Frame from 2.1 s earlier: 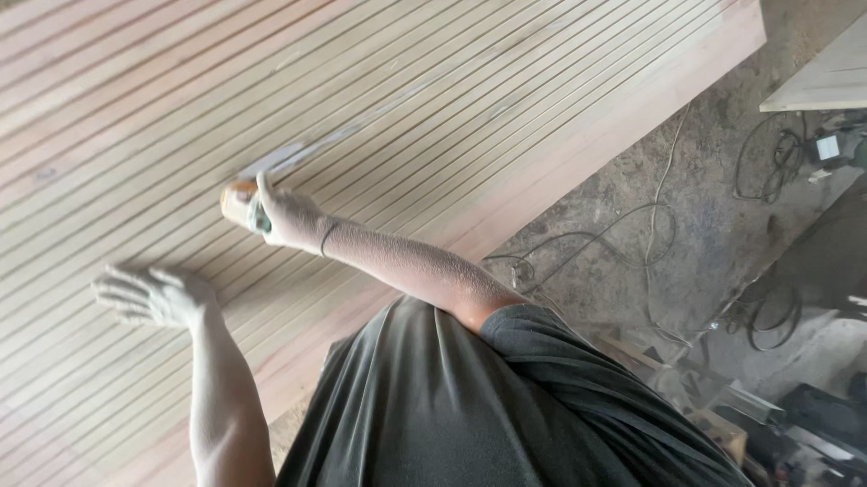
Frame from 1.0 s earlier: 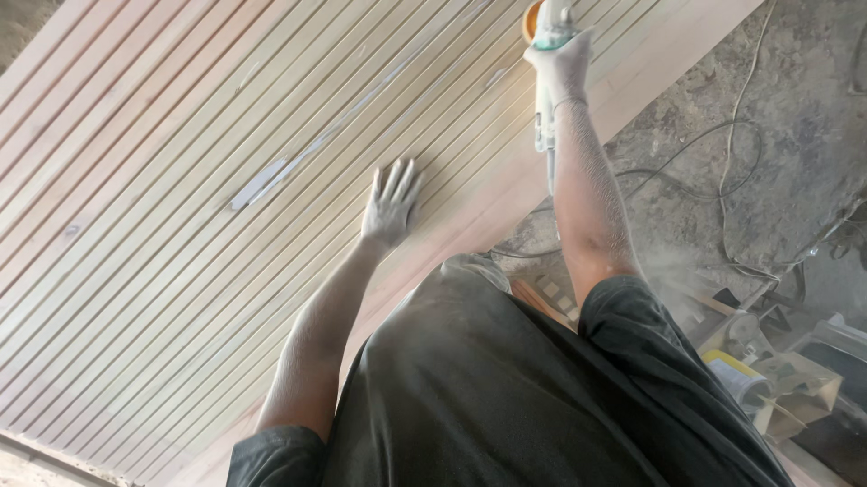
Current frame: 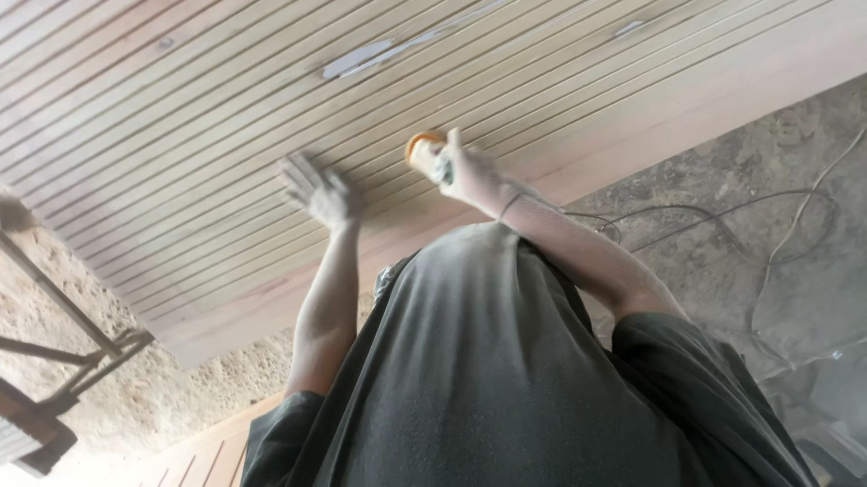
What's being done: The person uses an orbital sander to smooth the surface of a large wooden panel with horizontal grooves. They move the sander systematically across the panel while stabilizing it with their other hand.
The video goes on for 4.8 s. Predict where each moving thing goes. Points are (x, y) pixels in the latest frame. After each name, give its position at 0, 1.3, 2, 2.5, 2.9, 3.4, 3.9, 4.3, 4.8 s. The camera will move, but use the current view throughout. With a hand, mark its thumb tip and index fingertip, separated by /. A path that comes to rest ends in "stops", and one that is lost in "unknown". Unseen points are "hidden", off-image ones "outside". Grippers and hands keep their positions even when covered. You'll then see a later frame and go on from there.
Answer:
corded sander with orange disc: (439, 164) (292, 61) outside outside outside outside outside (313, 21) outside
left hand: (326, 166)/(289, 154) (243, 173)/(204, 168) (239, 168)/(202, 160) (235, 165)/(198, 157) (227, 163)/(187, 157) (249, 164)/(199, 157) (260, 148)/(214, 141) (260, 108)/(216, 83) (346, 98)/(312, 52)
right hand: (439, 182)/(451, 137) (293, 92)/(297, 27) (339, 16)/outside outside outside outside (256, 7)/outside (317, 47)/(329, 15) (448, 25)/outside

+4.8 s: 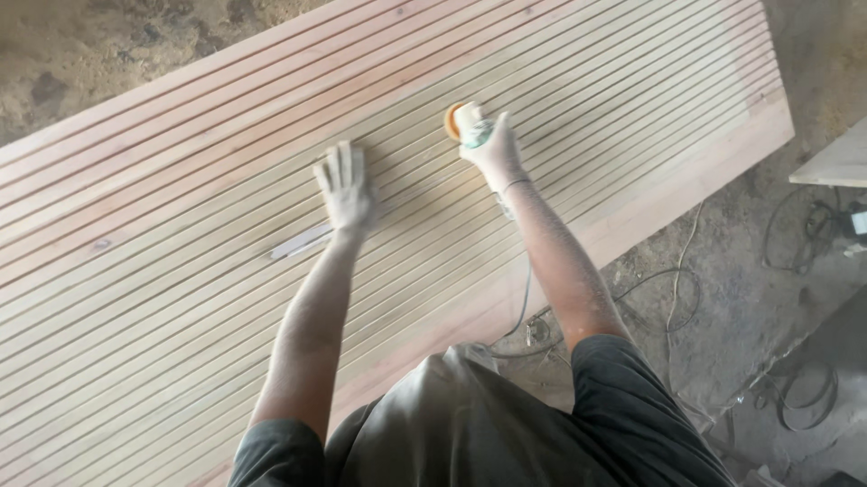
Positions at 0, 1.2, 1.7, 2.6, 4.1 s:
corded sander with orange disc: (474, 131) (205, 175) (295, 115) (498, 31) (200, 100)
left hand: (373, 184)/(355, 146) (210, 259)/(162, 250) (210, 255)/(163, 245) (200, 265)/(148, 260) (221, 260)/(168, 250)
right hand: (460, 147)/(489, 119) (210, 192)/(217, 153) (292, 136)/(310, 89) (477, 41)/(521, 20) (212, 130)/(214, 62)

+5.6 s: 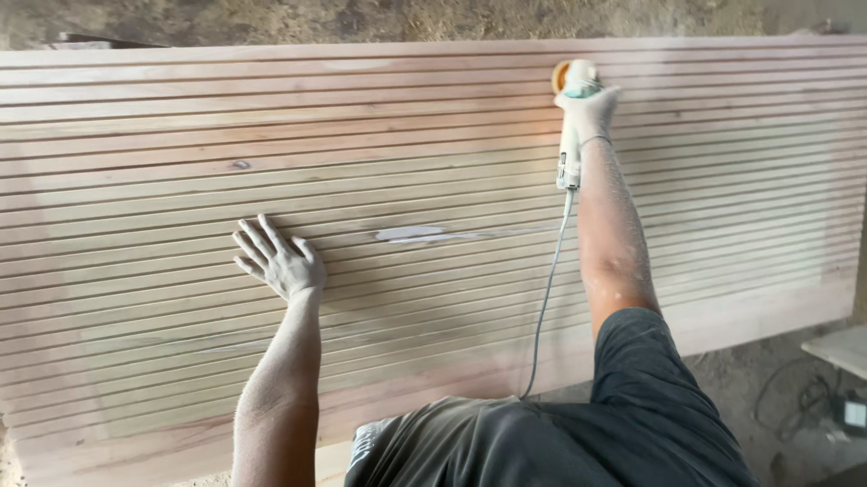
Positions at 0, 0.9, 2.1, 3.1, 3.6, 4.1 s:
corded sander with orange disc: (578, 89) (308, 69) (549, 86) (434, 147) (235, 213) (264, 215)
left hand: (301, 239)/(256, 214) (310, 233)/(270, 210) (286, 242)/(248, 217) (298, 264)/(255, 245) (294, 276)/(250, 268) (298, 277)/(256, 269)
right hand: (557, 96)/(604, 83) (295, 98)/(328, 53) (528, 105)/(590, 74) (417, 160)/(455, 132) (237, 235)/(253, 179) (269, 239)/(280, 174)

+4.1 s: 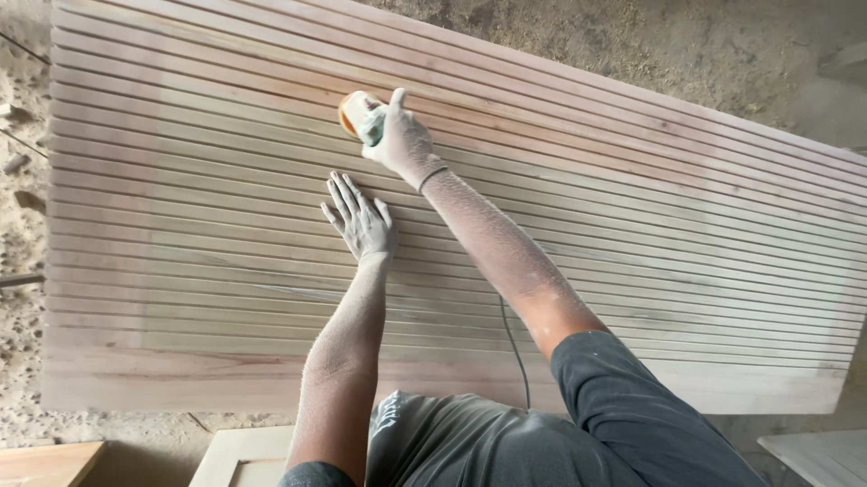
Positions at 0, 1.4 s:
corded sander with orange disc: (370, 124) (333, 107)
right hand: (364, 151)/(402, 89) (330, 132)/(358, 82)

